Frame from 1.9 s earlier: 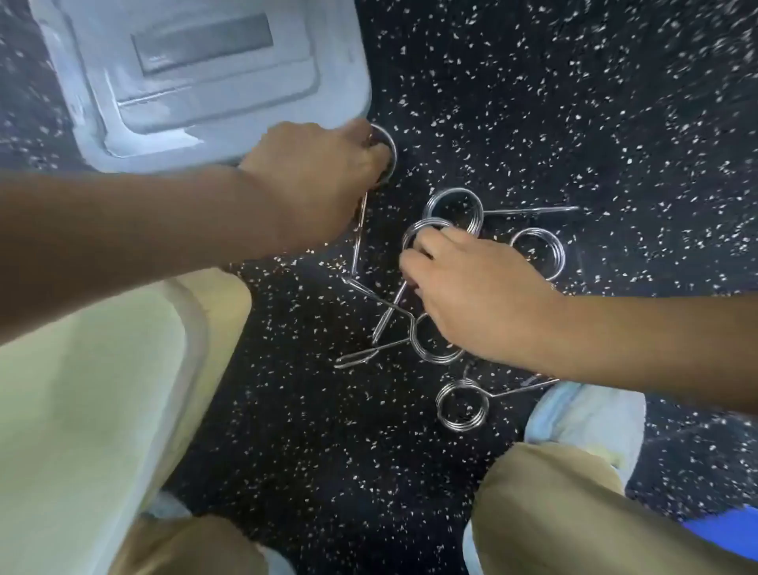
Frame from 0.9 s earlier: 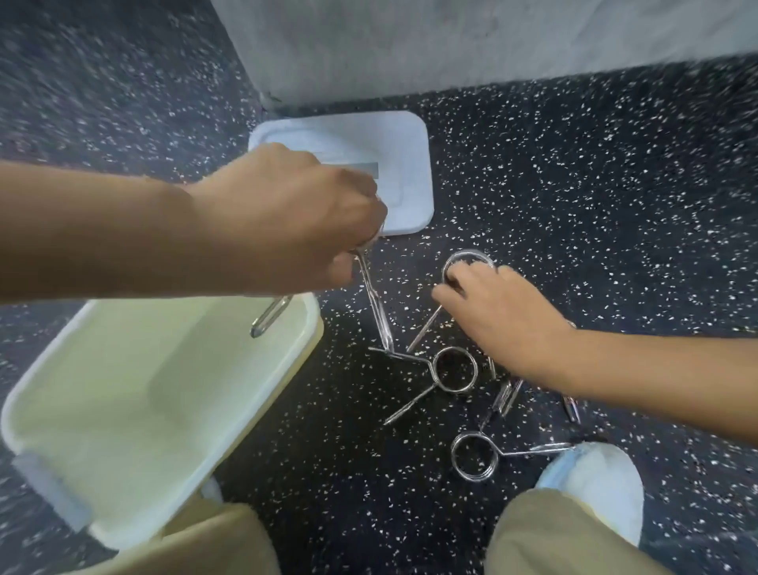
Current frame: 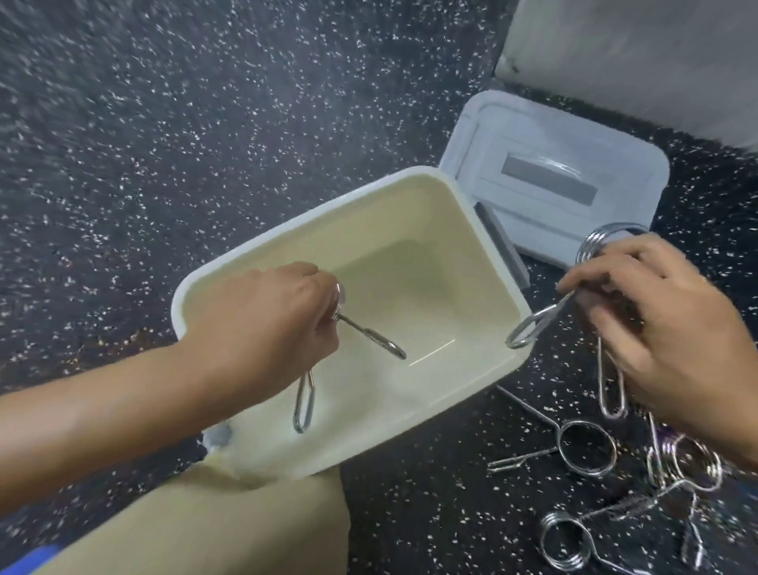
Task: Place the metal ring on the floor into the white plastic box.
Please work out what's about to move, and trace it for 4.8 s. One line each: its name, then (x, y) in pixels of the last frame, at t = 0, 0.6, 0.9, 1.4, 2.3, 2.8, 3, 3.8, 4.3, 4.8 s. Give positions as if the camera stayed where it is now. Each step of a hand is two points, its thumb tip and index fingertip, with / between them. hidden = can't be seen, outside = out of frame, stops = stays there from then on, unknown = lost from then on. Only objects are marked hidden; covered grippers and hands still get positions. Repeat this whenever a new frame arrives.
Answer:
metal spring ring clip: (329, 318) (335, 353) (333, 346) (315, 327) stops
metal spring ring clip: (592, 282) (493, 267) (451, 266) (381, 285) (388, 298) stops
metal spring ring clip: (564, 443) (564, 443) (564, 443) (564, 443) (564, 443) (564, 443) (564, 443) (564, 443) (573, 441) (583, 429)
metal spring ring clip: (653, 429) (653, 429) (653, 429) (653, 429) (653, 429) (653, 429) (653, 429) (653, 429) (630, 391) (657, 381)
left hand: (330, 310)/(315, 310) (306, 330)/(326, 345) (299, 328)/(308, 343) (316, 367)/(265, 378) (348, 352)/(301, 356) (423, 332)/(372, 333) (493, 343)/(427, 346) (557, 458)/(582, 450) (536, 436)/(563, 442) (560, 411)/(567, 416)
right hand: (582, 304)/(558, 287) (488, 283)/(472, 274) (452, 279)/(440, 274) (413, 294)/(388, 302) (420, 311)/(392, 304) (488, 308)/(462, 304) (564, 324)/(537, 312) (729, 430)/(691, 406) (683, 427)/(667, 412) (712, 404)/(706, 400)

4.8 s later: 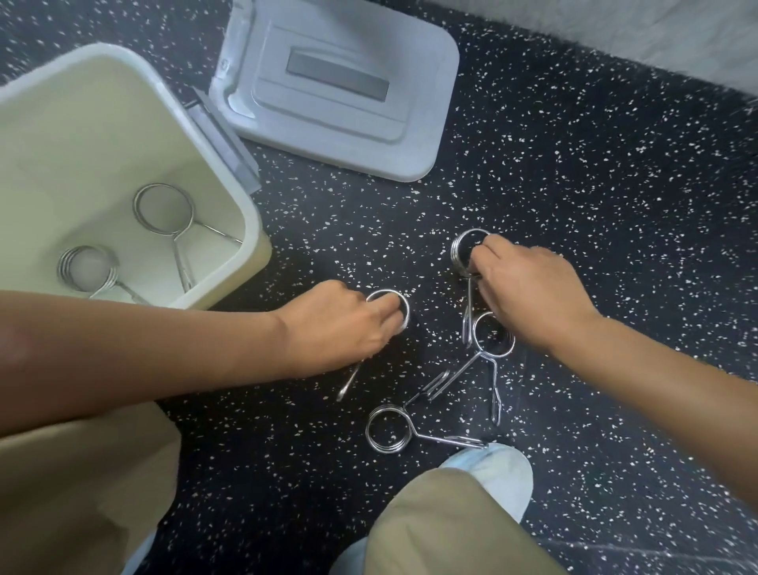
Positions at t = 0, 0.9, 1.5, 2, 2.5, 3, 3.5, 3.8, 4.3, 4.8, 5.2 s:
metal spring ring clip: (374, 322) (209, 284) (51, 274) (55, 283) (40, 279) (33, 280) stops
metal spring ring clip: (476, 273) (376, 256) (158, 221) (130, 239) (38, 197) (124, 203) (169, 225) (172, 231) stops
left hand: (359, 312)/(373, 316) (197, 304)/(177, 282) (70, 255)/(60, 245) (54, 269)/(67, 271) (52, 270)/(53, 276) (10, 256)/outside (44, 269)/(8, 269) (48, 270)/(11, 270) (90, 252)/(46, 252) (286, 297)/(236, 299) (380, 395)/(353, 379)
right hand: (499, 280)/(493, 277) (382, 271)/(383, 250) (166, 246)/(173, 216) (139, 263)/(140, 237) (66, 211)/(42, 187) (163, 186)/(133, 183) (207, 225)/(202, 227) (210, 216)/(189, 217) (191, 221)/(165, 219) (372, 332)/(362, 323) (488, 326)/(493, 321)

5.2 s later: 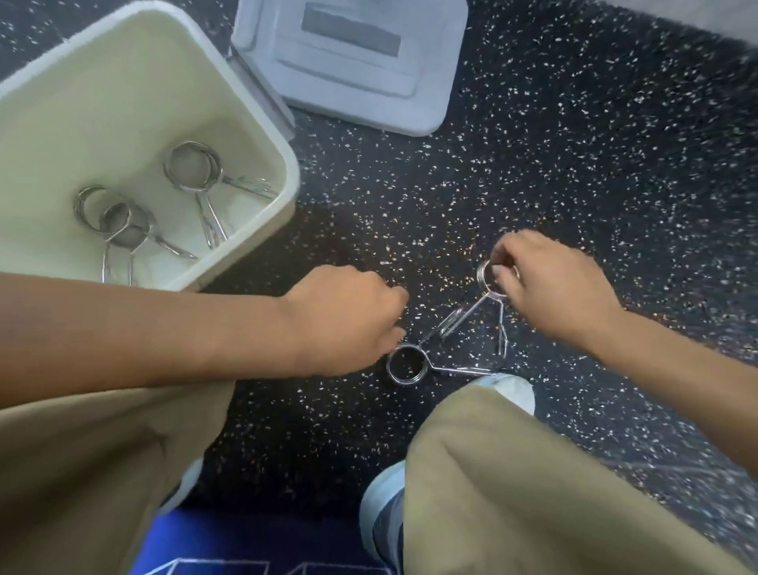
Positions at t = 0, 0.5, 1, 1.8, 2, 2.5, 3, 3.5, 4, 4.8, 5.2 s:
metal spring ring clip: (422, 359) (422, 359) (415, 351) (373, 288) (330, 262) (236, 247) (162, 235) (101, 225) (64, 218) stops
metal spring ring clip: (493, 293) (493, 294) (493, 291) (486, 264) (474, 241) (409, 219) (334, 195) (250, 167) (192, 117) (204, 186) (198, 186)
left hand: (405, 322)/(380, 311) (404, 352)/(394, 336) (390, 318)/(387, 324) (336, 257)/(322, 249) (281, 228)/(269, 222) unknown
right hand: (497, 264)/(501, 260) (502, 301)/(510, 289) (496, 297)/(499, 291) (475, 234)/(468, 259) (460, 221)/(445, 243) unknown

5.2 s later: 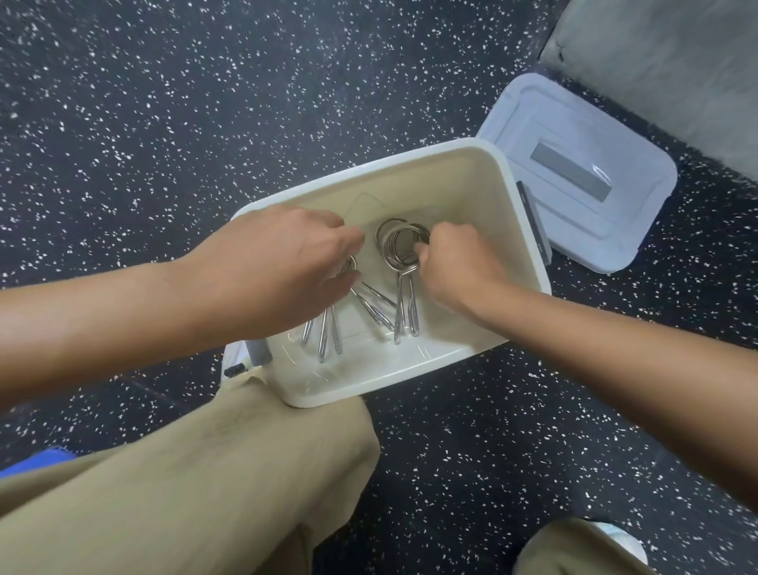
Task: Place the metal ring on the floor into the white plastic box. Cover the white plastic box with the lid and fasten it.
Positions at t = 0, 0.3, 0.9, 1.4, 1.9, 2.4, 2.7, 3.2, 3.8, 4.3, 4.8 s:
pale gray plastic lid with handle: (572, 173) (572, 173) (572, 173) (571, 173) (633, 166) (542, 211) (450, 258) (388, 270) stops
left hand: (367, 270)/(342, 260) (379, 255)/(361, 241) (449, 244)/(419, 243) (469, 248)/(442, 241) (478, 240)/(445, 237) (423, 253)/(350, 268) (346, 277)/(278, 289) (238, 306)/(172, 328) (273, 299)/(232, 332) (267, 296)/(221, 337) (466, 328)/(469, 253)
right hand: (420, 241)/(431, 259) (438, 197)/(440, 200) (554, 173)/(569, 158) (567, 166)/(586, 150) (638, 176)/(662, 155) (549, 212)/(572, 183) (437, 271)/(455, 231) (373, 282)/(382, 259) (489, 212)/(559, 138) (492, 229)/(512, 241) (490, 229)/(517, 230)

